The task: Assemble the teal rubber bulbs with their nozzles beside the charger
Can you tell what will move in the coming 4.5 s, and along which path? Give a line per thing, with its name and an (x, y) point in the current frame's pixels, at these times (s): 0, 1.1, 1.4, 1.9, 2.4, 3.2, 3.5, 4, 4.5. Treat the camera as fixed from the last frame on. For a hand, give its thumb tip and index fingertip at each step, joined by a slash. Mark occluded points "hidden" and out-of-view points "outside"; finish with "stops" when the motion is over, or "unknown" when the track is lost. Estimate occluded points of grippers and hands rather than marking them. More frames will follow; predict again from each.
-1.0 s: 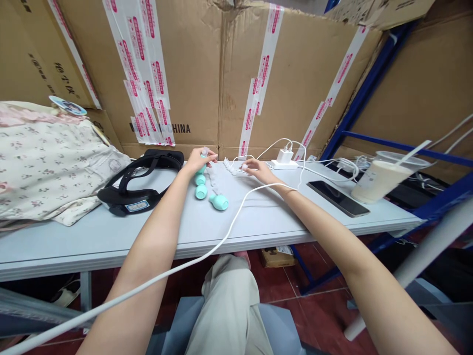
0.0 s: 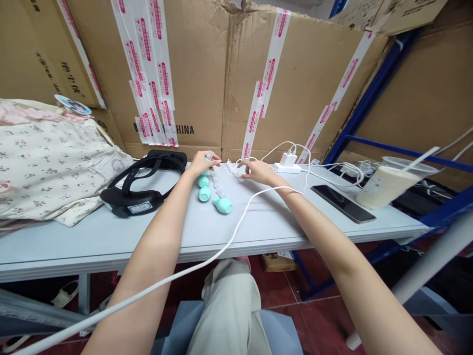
teal rubber bulb: (223, 205) (209, 212) (205, 212) stops
teal rubber bulb: (208, 159) (206, 158) (206, 159) (207, 159) (219, 163) (226, 162) (227, 159) (211, 151) (207, 157)
left hand: (222, 162)/(219, 161) (221, 162)/(217, 161) (221, 161)/(217, 161) (222, 161)/(218, 162) (231, 168)/(226, 171) (230, 167)/(228, 170) (232, 164)/(232, 165) (224, 153)/(223, 153) (219, 157)/(218, 158)
right hand: (241, 178)/(239, 169) (210, 218)/(205, 210) (205, 214)/(202, 211) (204, 213)/(199, 201) (227, 162)/(222, 161) (230, 158)/(231, 159) (234, 153)/(232, 156) (237, 156)/(236, 158) (224, 179)/(223, 177)

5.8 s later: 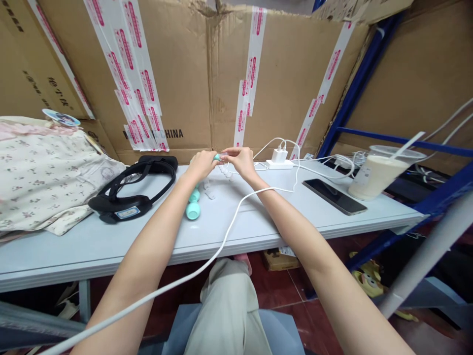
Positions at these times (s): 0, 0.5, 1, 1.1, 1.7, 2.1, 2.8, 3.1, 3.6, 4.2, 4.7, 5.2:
teal rubber bulb: (217, 157) (189, 150) (200, 154) (201, 154) (203, 155) (205, 153) (205, 154) (176, 176) (181, 182) stops
clear plastic cap: hidden (221, 177) (218, 209) stops
small white nozzle: (232, 178) (232, 178) (232, 178) (232, 178) (232, 178) (232, 178) (232, 178) (232, 178) (232, 178) (232, 178) (231, 174) (220, 151)
left hand: (221, 161)/(217, 161) (194, 149)/(193, 158) (210, 152)/(202, 158) (210, 152)/(202, 158) (212, 154)/(205, 160) (205, 136)/(212, 151) (197, 135)/(210, 147) (156, 128)/(174, 138) (173, 138)/(184, 152) unknown
right hand: (219, 155)/(220, 153) (222, 180)/(217, 177) (220, 209)/(213, 206) (220, 209)/(214, 204) (219, 217)/(217, 207) (208, 177)/(206, 164) (202, 157)/(200, 148) (177, 178)/(174, 171) (179, 185)/(176, 174) (240, 157)/(241, 159) (231, 178)/(231, 172) (224, 149)/(222, 151)

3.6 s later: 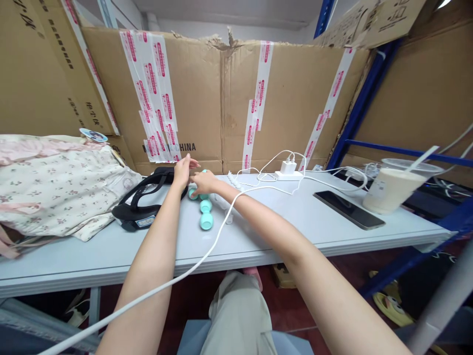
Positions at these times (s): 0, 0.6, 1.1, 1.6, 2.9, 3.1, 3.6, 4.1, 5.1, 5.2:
small white nozzle: hidden (242, 190) (241, 186) (232, 164) (199, 154) (207, 158) (228, 173) (229, 170) stops
right hand: (192, 195)/(189, 185) (250, 169)/(251, 171) (241, 189)/(241, 184) (236, 163)/(234, 164) (230, 176)/(228, 175) (228, 171)/(229, 171) (229, 172)/(230, 171) (229, 169)/(228, 166) (233, 170)/(229, 168) (233, 170)/(229, 168)

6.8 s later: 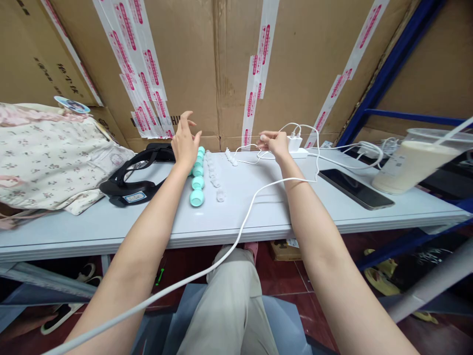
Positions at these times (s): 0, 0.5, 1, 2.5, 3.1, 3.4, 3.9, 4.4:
small white nozzle: (263, 139) (261, 154) stops
left hand: (202, 131)/(195, 112) (203, 146)/(204, 141) (212, 173)/(215, 167) (220, 135)/(224, 131) (222, 137)/(226, 131) (222, 138)/(226, 133) (225, 138)/(225, 129) (227, 137)/(226, 128)
right hand: (259, 136)/(257, 136) (267, 154)/(266, 153) (221, 170)/(220, 168) (222, 135)/(222, 137) (224, 137)/(222, 138) (221, 138)/(220, 139) (219, 139)/(220, 130) (223, 137)/(221, 133)

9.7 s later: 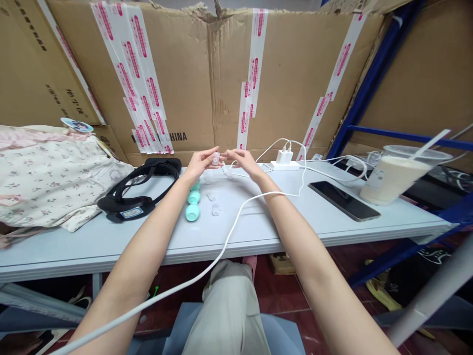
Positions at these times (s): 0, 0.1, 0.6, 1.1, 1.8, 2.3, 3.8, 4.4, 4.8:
small white nozzle: hidden hidden (247, 157) (217, 153) (219, 154) (224, 152) (224, 153) (240, 151) (238, 151)
clear plastic cap: (216, 158) (213, 159) (211, 162) (210, 154) (212, 150) (216, 153) (219, 154) (237, 144) (233, 146)
left hand: (220, 153)/(220, 147) (217, 155)/(217, 150) (212, 158)/(215, 152) (210, 146)/(215, 143) (214, 150)/(213, 143) (218, 156)/(214, 150) (223, 156)/(224, 152) unknown
right hand: (228, 151)/(225, 155) (245, 156)/(243, 156) (246, 157)/(243, 155) (217, 155)/(218, 153) (218, 154)/(221, 154) (224, 152)/(225, 151) (225, 153)/(225, 152) (242, 149)/(242, 148) (239, 150)/(239, 150)

